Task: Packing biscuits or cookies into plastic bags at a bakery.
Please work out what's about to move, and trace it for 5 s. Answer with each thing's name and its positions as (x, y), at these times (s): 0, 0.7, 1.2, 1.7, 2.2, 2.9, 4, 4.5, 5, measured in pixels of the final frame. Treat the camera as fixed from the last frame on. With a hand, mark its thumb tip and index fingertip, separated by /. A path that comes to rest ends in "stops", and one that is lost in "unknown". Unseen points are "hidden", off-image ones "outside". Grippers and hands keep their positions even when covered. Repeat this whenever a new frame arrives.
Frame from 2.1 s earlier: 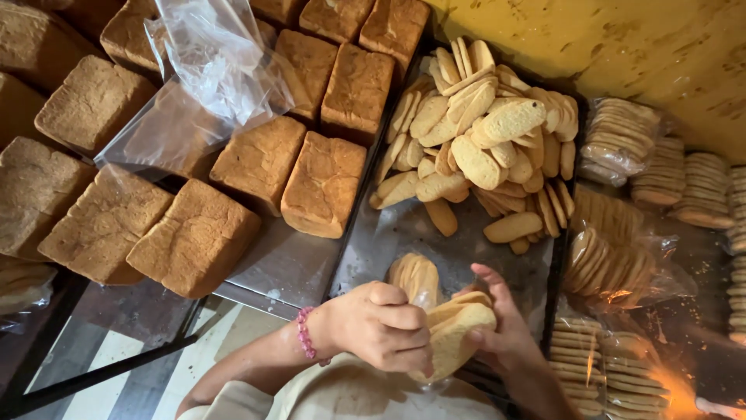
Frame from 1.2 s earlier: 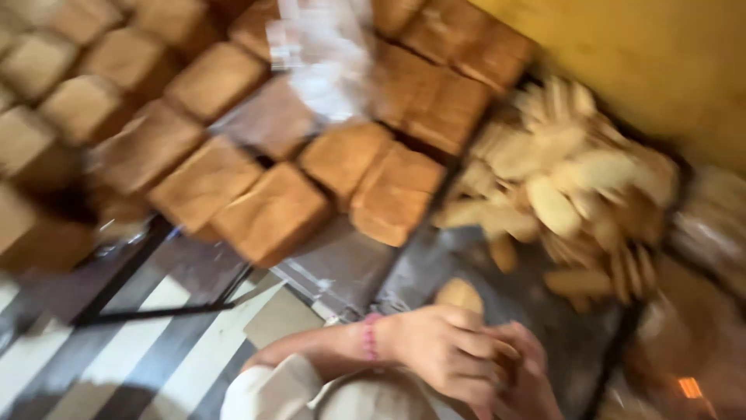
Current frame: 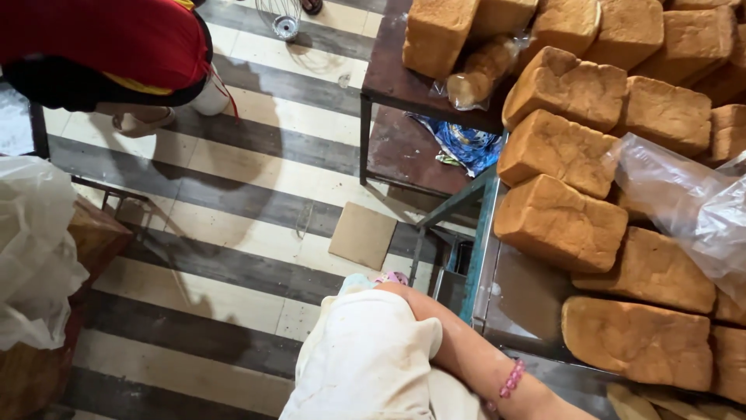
clear plastic bag of biscuits: hidden hidden outside (587, 416) (573, 407) (536, 383) (539, 376) (561, 391) (575, 397)

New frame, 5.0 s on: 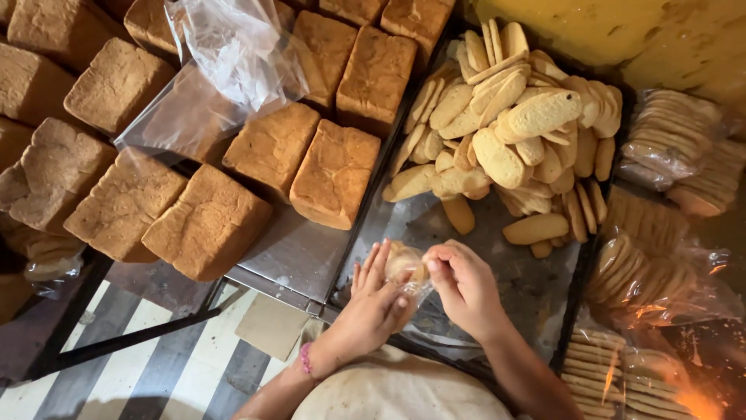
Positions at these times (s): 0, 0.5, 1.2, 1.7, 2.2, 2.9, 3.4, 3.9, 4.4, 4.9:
clear plastic bag of biscuits: (406, 273) (419, 284) (457, 256) (458, 269) (455, 273) (436, 298) (487, 327) (602, 356) (631, 360) (632, 325)
left hand: (402, 301)/(410, 277) (388, 313)/(405, 273) (493, 353)/(521, 281) (456, 315)/(482, 277) (425, 300)/(436, 257) (458, 297)/(475, 284) (424, 255)/(438, 279) (571, 271)/(561, 297) (642, 280)/(657, 302) (603, 282)/(605, 284)
right hand: (432, 260)/(430, 260) (470, 295)/(481, 267) (490, 269)/(482, 249) (506, 276)/(496, 266) (496, 282)/(494, 266) (432, 310)/(440, 304) (528, 334)/(502, 294) outside/(636, 376) (635, 415)/(648, 398) (643, 365)/(687, 348)

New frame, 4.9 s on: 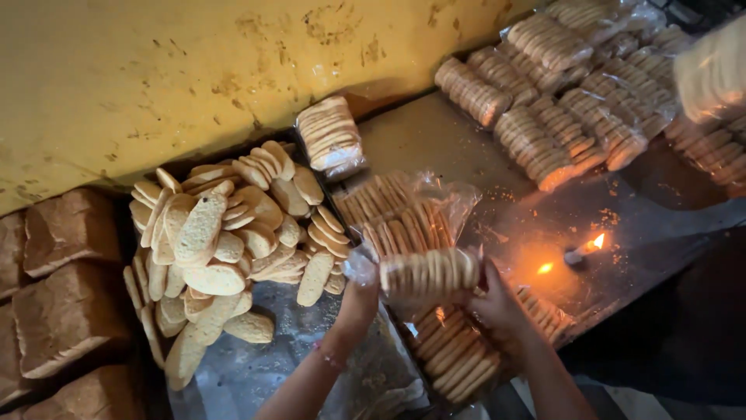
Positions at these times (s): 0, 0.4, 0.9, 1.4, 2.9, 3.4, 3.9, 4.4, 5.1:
clear plastic bag of biscuits: (425, 275) (420, 269) (414, 264) (430, 253) stops
empty clear plastic bag: hidden hidden hidden hidden hidden outside outside (257, 415) (296, 405)
left hand: (377, 271)/(387, 267) (375, 286)/(371, 267) (388, 311)/(372, 268) (331, 390)/(317, 357) outside outside outside outside outside
right hand: (454, 296)/(470, 249) (451, 273)/(458, 235) (450, 281)/(465, 243) (454, 326)/(452, 308) outside (352, 366)/(340, 347) (353, 355)/(344, 326) (350, 371)/(348, 341) (337, 389)/(328, 362)

